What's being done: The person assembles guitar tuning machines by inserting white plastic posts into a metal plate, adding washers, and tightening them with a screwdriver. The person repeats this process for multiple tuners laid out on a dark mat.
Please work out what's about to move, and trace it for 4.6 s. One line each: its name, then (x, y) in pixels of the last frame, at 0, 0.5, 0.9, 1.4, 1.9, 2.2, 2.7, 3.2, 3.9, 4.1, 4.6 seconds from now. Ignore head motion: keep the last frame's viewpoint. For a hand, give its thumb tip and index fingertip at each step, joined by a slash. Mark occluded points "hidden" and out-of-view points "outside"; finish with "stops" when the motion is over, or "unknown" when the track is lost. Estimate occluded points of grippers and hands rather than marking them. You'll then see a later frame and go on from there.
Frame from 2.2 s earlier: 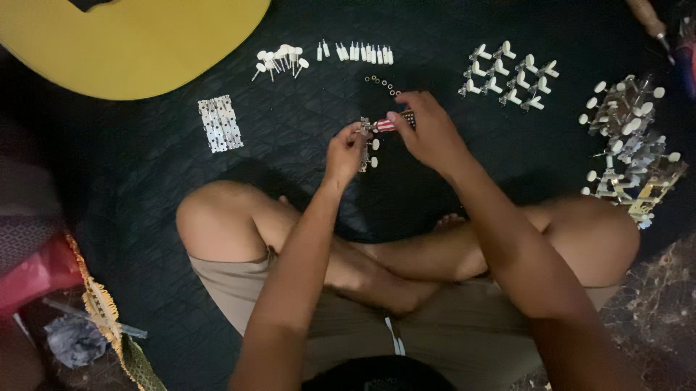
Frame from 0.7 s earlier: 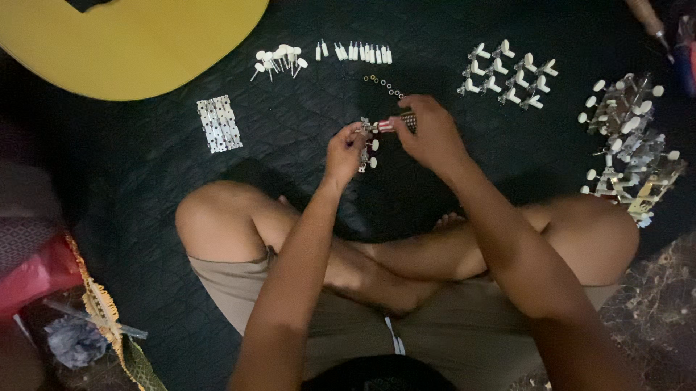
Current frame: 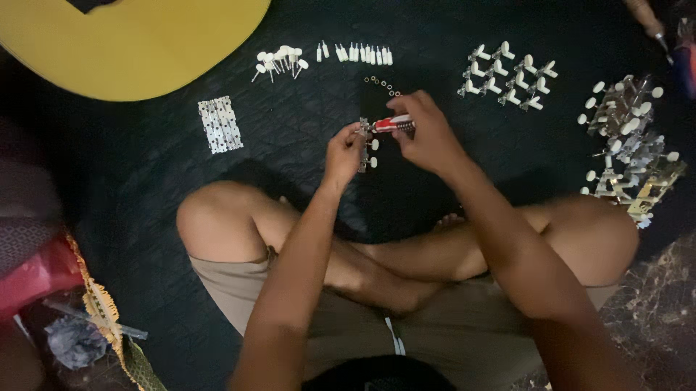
metal tuner plate with white knobs: (364, 146) (368, 147) (371, 148) (373, 153) (366, 156) stops
stars-and-stripes screwdriver: (393, 125) (390, 125) (392, 128) (393, 135) (379, 139) (381, 139) (386, 140) (386, 144) (389, 147) (389, 147) (383, 146)
left hand: (366, 137)/(364, 124) (368, 135)/(366, 123) (370, 134)/(368, 122) (374, 143)/(370, 130) (366, 148)/(364, 134) stops
right hand: (393, 131)/(389, 106) (390, 131)/(385, 108) (391, 128)/(388, 108) (387, 135)/(390, 111) (378, 146)/(374, 128) (382, 136)/(382, 120) (385, 145)/(382, 123) (387, 147)/(385, 129) (390, 154)/(388, 135) (388, 143)/(389, 134) (383, 145)/(384, 131)

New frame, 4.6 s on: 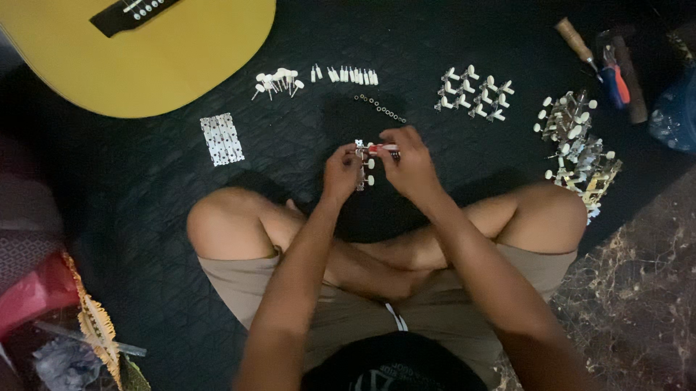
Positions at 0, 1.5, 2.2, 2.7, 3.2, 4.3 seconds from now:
right hand: (381, 149)/(382, 137) (374, 157)/(365, 144) (374, 140)/(381, 129) (374, 144)/(373, 130) (375, 153)/(366, 134) (375, 142)/(377, 134)

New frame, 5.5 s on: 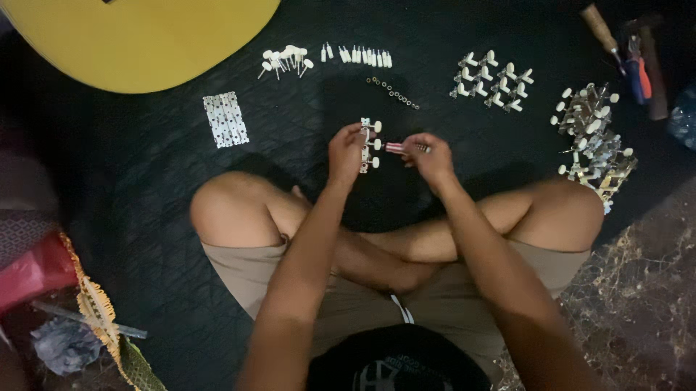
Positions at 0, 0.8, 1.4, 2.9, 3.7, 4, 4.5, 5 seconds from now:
metal tuner plate with white knobs: (365, 146) (380, 159) (377, 153) (373, 136) (377, 158) (377, 168) stops
stars-and-stripes screwdriver: (403, 148) (401, 169) stops
tuning key with white knob: (375, 127) (398, 146) (392, 140) (386, 120) hidden hidden hidden (393, 161)
left hand: (363, 133)/(363, 123) (385, 145)/(387, 140) (381, 143)/(382, 134) (374, 122)/(376, 118) (382, 146)/(380, 140) (383, 155)/(381, 150) (382, 163)/(385, 158) (387, 163)/(384, 157)
right hand: (406, 144)/(407, 139) (393, 152)/(391, 140) (391, 150)/(394, 144) (400, 59)/(398, 59) (389, 146)/(384, 140) (389, 157)/(386, 154) (389, 160)/(385, 157) (393, 149)/(393, 147)

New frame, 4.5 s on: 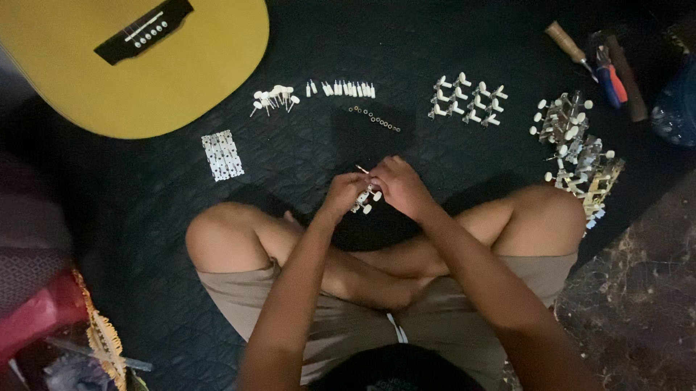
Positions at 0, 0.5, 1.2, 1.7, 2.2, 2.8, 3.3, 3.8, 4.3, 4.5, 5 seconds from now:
metal tuner plate with white knobs: (363, 192) (364, 189) (358, 186) (358, 187) (359, 185) (361, 180) (361, 178) (361, 178) (352, 173) stops
tuning key with white knob: hidden (378, 180) (369, 174) (369, 173) (368, 171) (369, 166) (369, 165) (368, 164) (359, 156) stops
left hand: (368, 183)/(371, 178) (371, 182)/(370, 178) (367, 170)/(361, 176) (366, 169)/(361, 176) (365, 167)/(361, 175) (364, 164)/(362, 172) (367, 163)/(363, 170) (364, 159)/(360, 168) (349, 158)/(351, 159) stops
right hand: (373, 180)/(370, 177) (377, 169)/(377, 167) (385, 165)/(380, 161) (383, 165)/(379, 162) (371, 142)/(368, 140) (334, 110)/(335, 105) (333, 107)/(332, 104) (336, 104)/(332, 106) (345, 125)/(345, 119) (364, 139)/(364, 130) (401, 139)/(403, 132)

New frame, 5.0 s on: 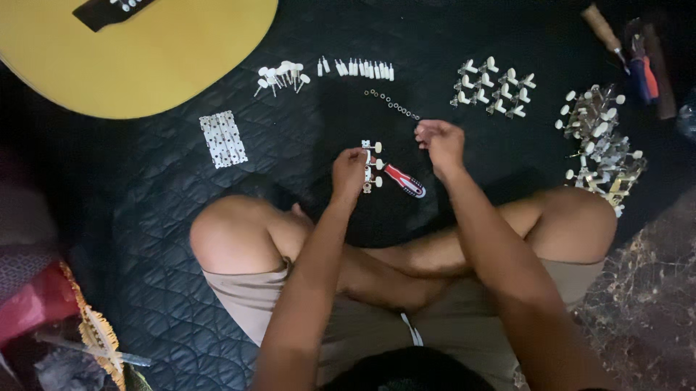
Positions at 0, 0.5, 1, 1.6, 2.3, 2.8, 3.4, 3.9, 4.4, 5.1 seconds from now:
tuning key with white knob: (375, 147) (377, 147) (379, 148) (378, 149) (378, 146) (382, 139) (378, 146) (378, 145) (381, 136) (313, 80)
small metal washer: (418, 133) (422, 120) stops
right hand: (419, 130)/(421, 122) (426, 123)/(426, 119) (429, 122)/(427, 117) (428, 127)/(424, 118) (432, 124)/(429, 116) (383, 144)/(378, 133) (384, 147)/(374, 142) (382, 147)/(374, 144) (387, 136)/(380, 134) (309, 77)/(306, 66)

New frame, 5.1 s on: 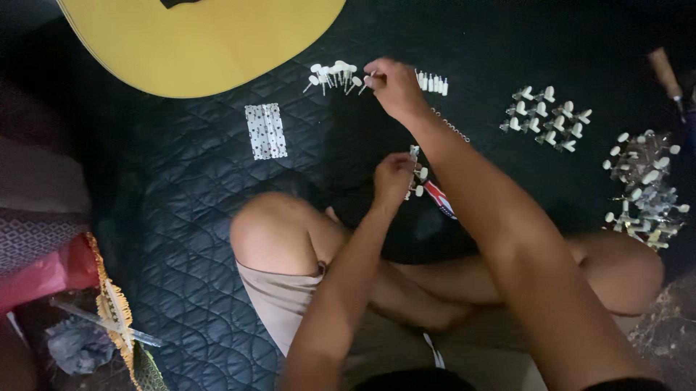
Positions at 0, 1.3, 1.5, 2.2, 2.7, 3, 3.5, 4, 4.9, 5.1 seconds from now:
metal tuner plate with white knobs: (412, 172) (413, 168) (412, 165) (410, 167) (403, 164) stops
stars-and-stripes screwdriver: (438, 199) (438, 199) (438, 199) (438, 199) (433, 188) (431, 185) (433, 172) (442, 172) (457, 169) (455, 167)
left hand: (410, 161)/(414, 158) (408, 157)/(412, 153) (410, 159)/(415, 153) (414, 164)/(406, 156) (403, 162)/(401, 161) stops
right hand: (366, 80)/(365, 69) (364, 79)/(359, 69) (389, 95)/(382, 90) (443, 165)/(438, 157) (429, 196)/(432, 180) (432, 198)/(432, 177) (436, 181)/(438, 163) (446, 182)/(449, 167) (456, 169)/(477, 156) (452, 171)/(472, 157)

